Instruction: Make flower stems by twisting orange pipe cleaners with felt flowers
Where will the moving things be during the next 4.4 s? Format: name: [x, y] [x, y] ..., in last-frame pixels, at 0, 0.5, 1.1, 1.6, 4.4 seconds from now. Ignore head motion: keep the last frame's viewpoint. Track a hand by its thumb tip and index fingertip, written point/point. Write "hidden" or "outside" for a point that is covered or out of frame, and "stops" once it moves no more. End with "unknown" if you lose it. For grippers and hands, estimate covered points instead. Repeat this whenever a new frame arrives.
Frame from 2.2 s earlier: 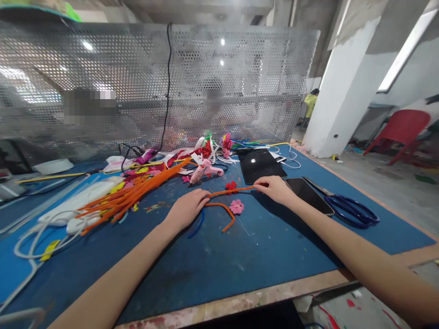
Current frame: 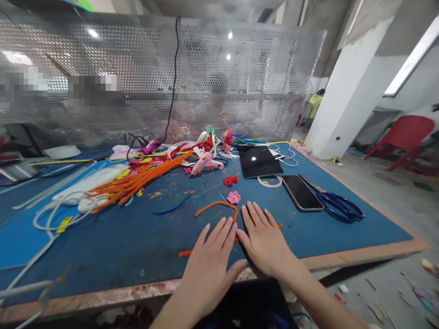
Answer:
left hand: [244, 263]/[240, 230] [239, 276]/[236, 227] [228, 220]/[230, 198] [227, 211]/[230, 200] [214, 182]/[215, 184]
right hand: [239, 229]/[242, 208] [238, 237]/[237, 212] [233, 213]/[232, 189] [240, 205]/[234, 198] [224, 187]/[219, 187]

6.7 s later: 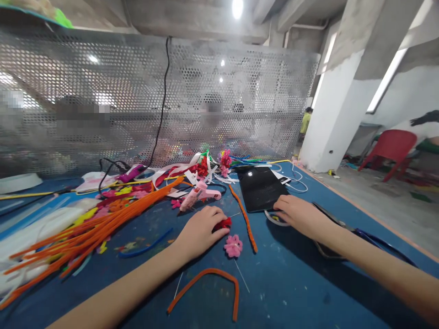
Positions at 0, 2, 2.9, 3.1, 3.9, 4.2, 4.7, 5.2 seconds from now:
curved orange pipe cleaner: [211, 271] [211, 271] [216, 252] [214, 246] [215, 225] [214, 239] [214, 225] [212, 218]
pink felt flower: [233, 246] [239, 234] [256, 229] stops
red felt flower: [224, 223] [229, 208] stops
right hand: [277, 215]/[276, 217] [232, 250]/[234, 240] [221, 249]/[220, 253] [222, 250]/[226, 252] [240, 224]/[236, 226] [238, 238]/[235, 242] [239, 225]/[242, 228] [241, 219]/[243, 222]

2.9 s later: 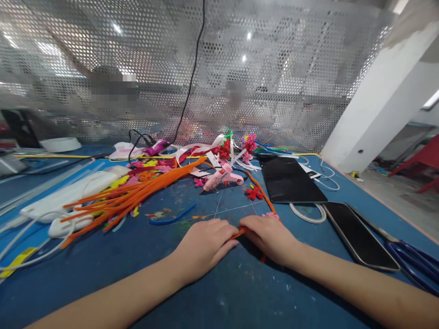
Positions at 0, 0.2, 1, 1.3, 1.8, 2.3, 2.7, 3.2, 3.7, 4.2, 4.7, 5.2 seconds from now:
curved orange pipe cleaner: [240, 232] [238, 226] [240, 207] [237, 219] [237, 207] [235, 200] [236, 201] [238, 191] [239, 197] [238, 196] [242, 203] [242, 203]
hook-tipped orange pipe cleaner: hidden hidden hidden hidden hidden hidden hidden hidden [157, 161] [164, 177] [235, 210] [252, 220]
left hand: [238, 245]/[236, 239] [231, 230]/[236, 231] [221, 207]/[226, 209] [218, 213]/[219, 223] [212, 208]/[211, 212] [208, 199]/[206, 201] [209, 206]/[204, 210] [178, 177]/[178, 178] [158, 171]/[156, 171] [169, 177]/[165, 177] [206, 222]/[222, 213] [224, 232]/[232, 231]
right hand: [243, 230]/[240, 234] [244, 232]/[247, 234] [266, 210]/[261, 211] [263, 223]/[258, 226] [265, 211]/[266, 215] [267, 205]/[267, 208] [268, 200]/[270, 204] [270, 197]/[269, 201] [269, 199]/[269, 202] [269, 199]/[269, 203] [266, 222]/[265, 196] [272, 206]/[267, 205]

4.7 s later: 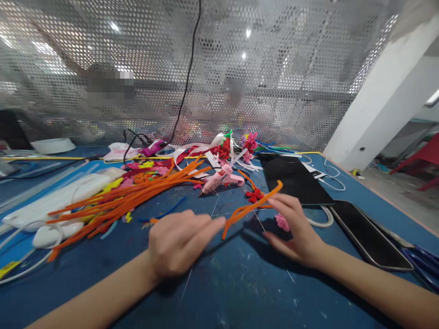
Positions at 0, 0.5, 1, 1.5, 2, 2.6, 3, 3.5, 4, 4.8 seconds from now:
curved orange pipe cleaner: [243, 208] [243, 208] [243, 208] [243, 208] [243, 208] [243, 208] [243, 208] [210, 211] [201, 223] [201, 223]
hook-tipped orange pipe cleaner: [237, 217] [255, 226] [260, 241] [277, 228] [319, 222] [346, 219] [346, 219] [348, 226] [348, 244] [349, 249]
left hand: [205, 230]/[223, 221] [225, 241]/[234, 238] [228, 246]/[235, 239] [230, 241]/[232, 244] [279, 272]/[281, 267] [286, 266]/[282, 258] [289, 255]/[284, 258] [303, 228]/[310, 227] [284, 216]/[283, 216] [281, 213]/[284, 210]
right hand: [271, 228]/[269, 201] [276, 210]/[271, 208] [279, 220]/[263, 203] [255, 283]/[253, 278] [288, 239]/[277, 236] [299, 205]/[288, 202] [291, 208]/[285, 205] [297, 204]/[292, 204] [296, 211]/[290, 211] [290, 219]/[285, 213]

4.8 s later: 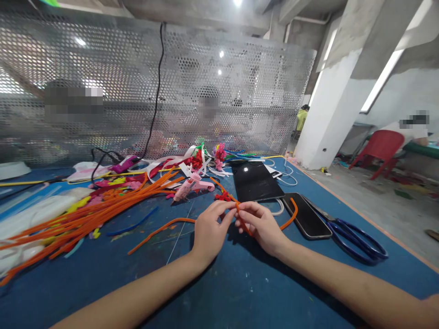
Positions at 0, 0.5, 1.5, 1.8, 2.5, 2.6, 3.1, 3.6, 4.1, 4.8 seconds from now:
hook-tipped orange pipe cleaner: [280, 228] [281, 229] [284, 231] [285, 231] [293, 237] [293, 236] [311, 225] [292, 218] [299, 232] [300, 242]
left hand: [235, 210]/[238, 207] [234, 211]/[240, 203] [234, 212]/[237, 209] [234, 214]/[239, 215] [236, 214]/[237, 214] [237, 214]/[238, 214] [243, 232]/[247, 230] [243, 217]/[240, 222] [244, 216]/[241, 217] [237, 220]/[238, 220]
right hand: [239, 213]/[239, 210] [241, 211]/[239, 208] [242, 208]/[238, 215] [242, 209]/[239, 215] [240, 217]/[238, 216] [241, 215]/[238, 216] [246, 232]/[241, 236] [248, 217]/[240, 215] [247, 218]/[242, 212] [242, 219]/[238, 221]

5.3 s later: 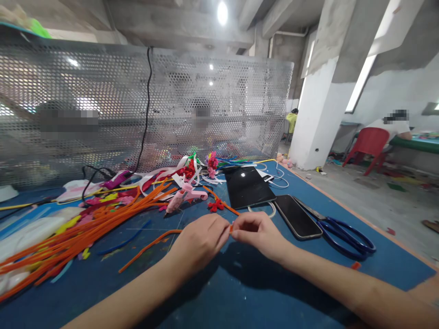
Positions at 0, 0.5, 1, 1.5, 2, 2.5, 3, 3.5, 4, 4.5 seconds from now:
hook-tipped orange pipe cleaner: [295, 254] [295, 255] [296, 253] [297, 256] [291, 227] [295, 239] [294, 241] [238, 223] [240, 222] [241, 308]
left hand: [226, 232]/[227, 234] [235, 234]/[239, 228] [234, 228]/[237, 233] [230, 230]/[230, 233] [234, 229]/[234, 238] [234, 222]/[236, 228] [232, 223]/[237, 227] [235, 226]/[235, 226] [237, 224]/[238, 225] [237, 226]/[243, 228]
right hand: [231, 235]/[234, 237] [237, 231]/[235, 238] [235, 226]/[238, 232] [237, 228]/[235, 234] [243, 243]/[233, 242] [239, 223]/[238, 232] [238, 224]/[238, 232] [235, 225]/[238, 231] [239, 232]/[236, 242] [228, 274]/[219, 301]

